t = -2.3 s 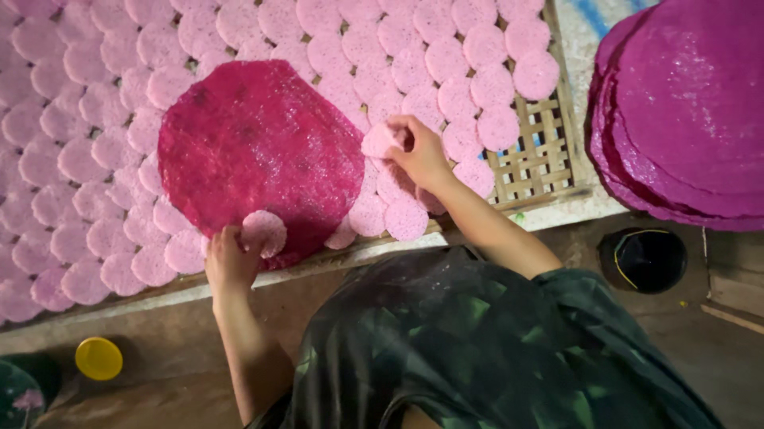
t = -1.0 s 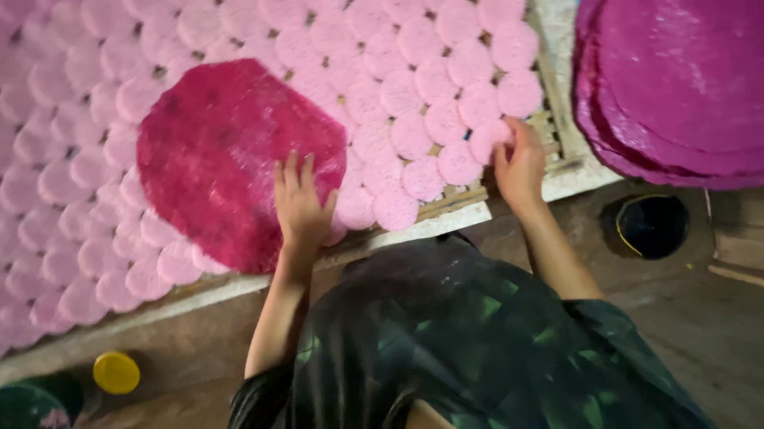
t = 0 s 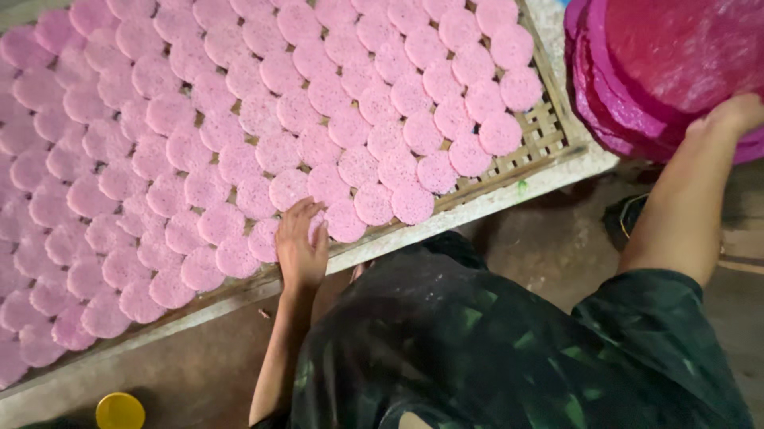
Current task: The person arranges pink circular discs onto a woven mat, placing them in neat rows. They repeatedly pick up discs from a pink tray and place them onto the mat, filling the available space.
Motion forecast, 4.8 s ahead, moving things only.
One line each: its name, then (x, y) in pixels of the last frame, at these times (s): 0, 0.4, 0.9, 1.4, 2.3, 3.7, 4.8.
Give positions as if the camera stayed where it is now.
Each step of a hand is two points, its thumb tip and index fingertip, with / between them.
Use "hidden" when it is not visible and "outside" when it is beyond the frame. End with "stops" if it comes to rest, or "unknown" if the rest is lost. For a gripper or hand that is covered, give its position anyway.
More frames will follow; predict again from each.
dark red round mesh sheet: (683, 48) (487, 159) stops
bright pink round mesh sheet: hidden hidden hidden hidden outside (22, 361) (262, 228)
pink disc: hidden hidden hidden hidden outside (62, 349) (296, 250)
pink disc: hidden hidden hidden hidden outside (76, 387) (295, 266)
pink disc: hidden hidden hidden hidden outside (40, 343) (275, 202)
pink disc: hidden hidden hidden hidden outside (61, 304) (321, 177)
pink disc: hidden hidden hidden hidden outside (2, 311) (250, 173)
pink disc: hidden hidden hidden hidden outside outside (206, 186)
pink disc: hidden hidden hidden hidden outside outside (206, 230)
pink disc: hidden hidden hidden hidden outside (9, 419) (203, 306)
left hand: (322, 228)/(319, 207) (337, 267)/(329, 253) (296, 411)/(282, 409) outside outside outside (168, 185)/(169, 180)
right hand: outside/(751, 89) (466, 155)/(495, 130) (274, 389)/(262, 396) (192, 400)/(184, 401) (26, 282)/(32, 260) (28, 365)/(24, 353) (353, 242)/(352, 222)

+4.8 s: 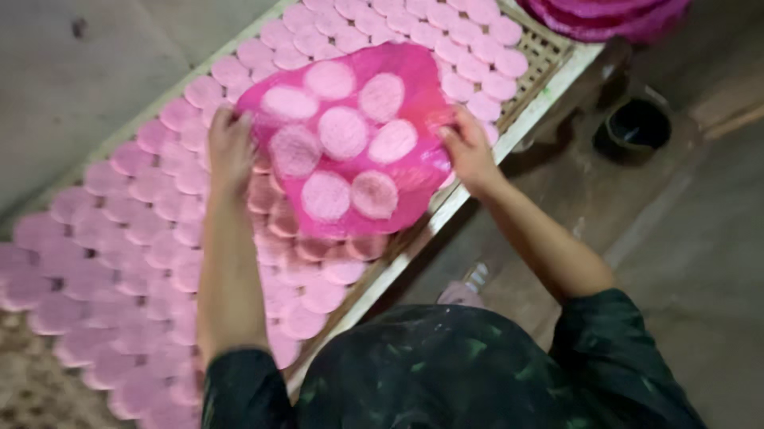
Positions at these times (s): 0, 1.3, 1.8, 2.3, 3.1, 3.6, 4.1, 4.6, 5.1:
bright pink round mesh sheet: (346, 141) (305, 112) (305, 112) (305, 112) (305, 112) (305, 112) (305, 112) (305, 112) (350, 136)
pink disc: (393, 141) (438, 107) (406, 118) stops
pink disc: (374, 193) (366, 122) (425, 96) (428, 112) (437, 116) stops
pink disc: (343, 131) (322, 104) (322, 104) (293, 132) (446, 100) (446, 95) (446, 95) (452, 67) (472, 28)
pink disc: (382, 97) (305, 75) (305, 75) (305, 75) (311, 90) (446, 89) (477, 75) stops
pink disc: (330, 80) (275, 58) (275, 58) (275, 58) (275, 58) (275, 58) (275, 58) (275, 58) (316, 84)
pink disc: (289, 102) (259, 101) (259, 101) (259, 101) (259, 101) (259, 101) (259, 101) (259, 101) (298, 123)
pink disc: (295, 150) (260, 145) (260, 145) (260, 145) (260, 145) (260, 145) (260, 145) (260, 145) (299, 166)
pink disc: (326, 195) (298, 143) (298, 143) (298, 143) (298, 143) (298, 143) (298, 143) (298, 143) (337, 188)
left hand: (245, 121)/(245, 116) (365, 134)/(355, 126) (373, 132)/(356, 114) (296, 139)/(279, 130) (300, 108)/(283, 91) (422, 126)/(409, 109) (395, 149)/(385, 137) (343, 189)/(332, 183) (293, 184)/(272, 186)
right hand: (439, 134)/(433, 116) (446, 129)/(438, 117) (435, 111)/(426, 97) (436, 125)/(434, 103) (454, 96)/(453, 69) (451, 125)/(442, 117) (447, 75)/(445, 59) (455, 58)/(456, 39) (416, 86)/(418, 72)

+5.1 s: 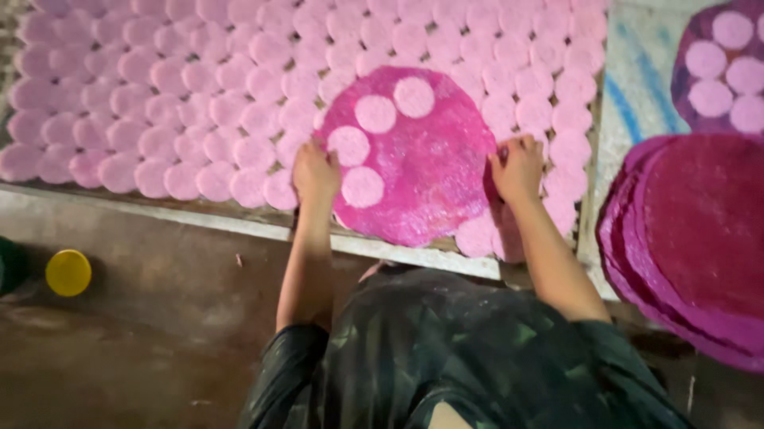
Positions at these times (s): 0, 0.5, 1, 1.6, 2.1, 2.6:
woven bamboo mat covered with pink discs: (304, 107) (304, 107) (304, 107) (343, 152) (334, 151) (249, 181)
bright pink round mesh sheet: (406, 155) (382, 205) (226, 264) outside stops
pink disc: (413, 97) (381, 151) (200, 209) outside outside hidden
pink disc: (375, 113) (353, 162) (194, 220) outside outside hidden
pink disc: (349, 145) (329, 192) (175, 254) outside outside hidden
pink disc: (362, 187) (342, 234) (212, 294) outside outside hidden
left hand: (334, 153)/(317, 141) (328, 161)/(321, 155) (168, 204)/(167, 199) (74, 228)/(81, 235) outside outside
right hand: (490, 157)/(501, 148) (472, 171)/(475, 168) (302, 137)/(308, 140) (197, 276)/(192, 275) unknown

